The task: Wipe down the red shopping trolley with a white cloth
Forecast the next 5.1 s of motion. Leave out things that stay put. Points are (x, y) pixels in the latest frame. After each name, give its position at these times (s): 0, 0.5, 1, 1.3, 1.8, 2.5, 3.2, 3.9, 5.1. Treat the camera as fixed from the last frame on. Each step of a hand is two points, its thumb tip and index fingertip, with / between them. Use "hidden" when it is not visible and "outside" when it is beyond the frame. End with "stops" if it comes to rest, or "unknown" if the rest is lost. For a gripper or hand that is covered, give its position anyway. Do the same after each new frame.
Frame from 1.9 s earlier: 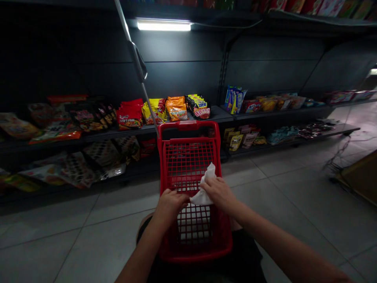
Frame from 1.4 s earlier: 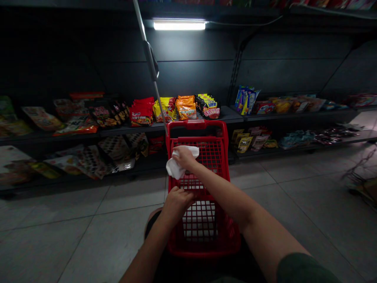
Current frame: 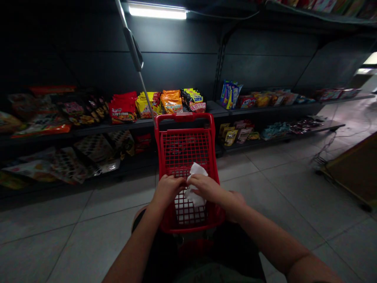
red shopping trolley: (188, 171) (183, 164) (177, 161) (174, 160) (174, 152) (174, 154) (179, 154) (179, 160) (178, 160)
white cloth: (196, 183) (203, 190) (199, 167) (199, 192) (196, 176) (199, 188) (193, 197) (191, 204) (191, 188)
left hand: (184, 187)/(185, 183) (179, 180)/(182, 176) (173, 177)/(178, 174) (173, 173)/(176, 171) (169, 158)/(171, 156) (195, 178)/(194, 166) (191, 184)/(191, 173) (184, 197)/(189, 185) (190, 174)/(188, 166)
right hand: (195, 188)/(191, 184) (204, 196)/(197, 191) (204, 169)/(198, 165) (201, 191)/(198, 189) (197, 179)/(194, 177) (200, 189)/(198, 182) (193, 198)/(193, 189) (191, 209)/(190, 194) (184, 195)/(188, 180)

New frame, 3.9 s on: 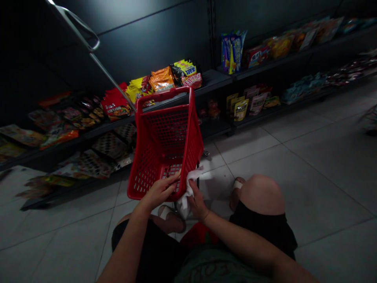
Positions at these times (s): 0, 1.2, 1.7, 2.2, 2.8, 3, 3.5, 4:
white cloth: (189, 191) (185, 175) (191, 141) (197, 148) (190, 160) (193, 182) (191, 161) (201, 150)
left hand: (176, 185)/(182, 172) (180, 161)/(181, 151) (180, 164)/(181, 154) (182, 161)/(183, 153) (181, 156)/(181, 149) (180, 157)/(181, 150) (184, 161)/(182, 156) (178, 155)/(178, 147)
right hand: (188, 196)/(188, 181) (178, 183)/(181, 167) (187, 147)/(190, 136) (194, 142)/(196, 136) (188, 159)/(188, 153) (188, 170)/(185, 166) (191, 152)/(191, 146) (200, 146)/(199, 140)

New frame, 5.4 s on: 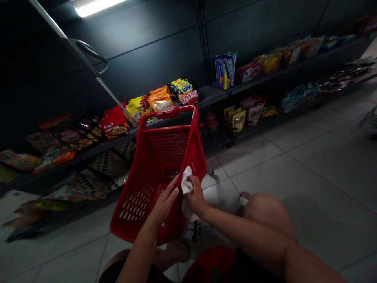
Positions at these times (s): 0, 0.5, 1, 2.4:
red shopping trolley: (161, 173) (167, 170) stops
white cloth: (187, 187) (197, 171) (196, 188) (176, 245)
right hand: (187, 185)/(187, 177) (197, 172)/(197, 164) (194, 187)/(195, 178) (180, 224)/(183, 213)

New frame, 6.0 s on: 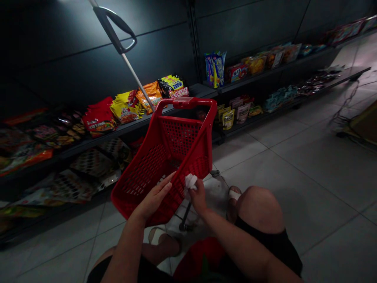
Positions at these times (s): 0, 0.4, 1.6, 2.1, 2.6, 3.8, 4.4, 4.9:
red shopping trolley: (170, 160) (170, 159) (168, 158) (163, 161) (160, 164) (157, 166) (154, 171) (155, 173)
white cloth: (191, 183) hidden hidden (187, 169) hidden (190, 168) (175, 165) (209, 124)
left hand: (171, 184)/(176, 173) (170, 184)/(175, 174) (171, 180)/(174, 174) (168, 182)/(173, 175) (168, 182)/(173, 174) (164, 182)/(170, 175) (162, 187)/(169, 179) (154, 190)/(161, 184)

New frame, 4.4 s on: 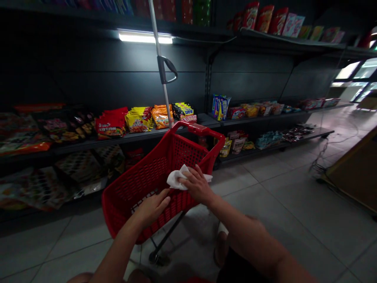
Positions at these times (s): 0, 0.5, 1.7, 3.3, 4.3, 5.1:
red shopping trolley: (162, 181) (162, 184) (164, 173) (168, 173) (161, 183) (161, 184)
white cloth: (183, 178) (218, 148) (199, 166) hidden (187, 187) (191, 191)
left hand: (168, 198)/(173, 192) (159, 200)/(164, 196) (178, 174)/(178, 177) (182, 176)/(180, 180) (166, 186)/(166, 193) (166, 180)/(165, 190)
right hand: (189, 182)/(180, 177) (217, 155)/(215, 147) (198, 174)/(201, 164) unknown

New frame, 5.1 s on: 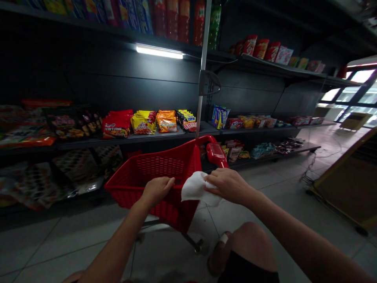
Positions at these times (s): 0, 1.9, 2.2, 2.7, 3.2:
white cloth: (199, 188) (195, 165) (195, 187) (195, 169) (199, 180)
left hand: (173, 178)/(171, 188) (170, 184)/(168, 196) (168, 183)/(166, 195) (167, 185)/(164, 198) (161, 184)/(156, 197)
right hand: (206, 190)/(207, 182) (198, 157)/(190, 160) (188, 175)/(187, 178) (202, 154)/(204, 158) (210, 164)/(206, 166)

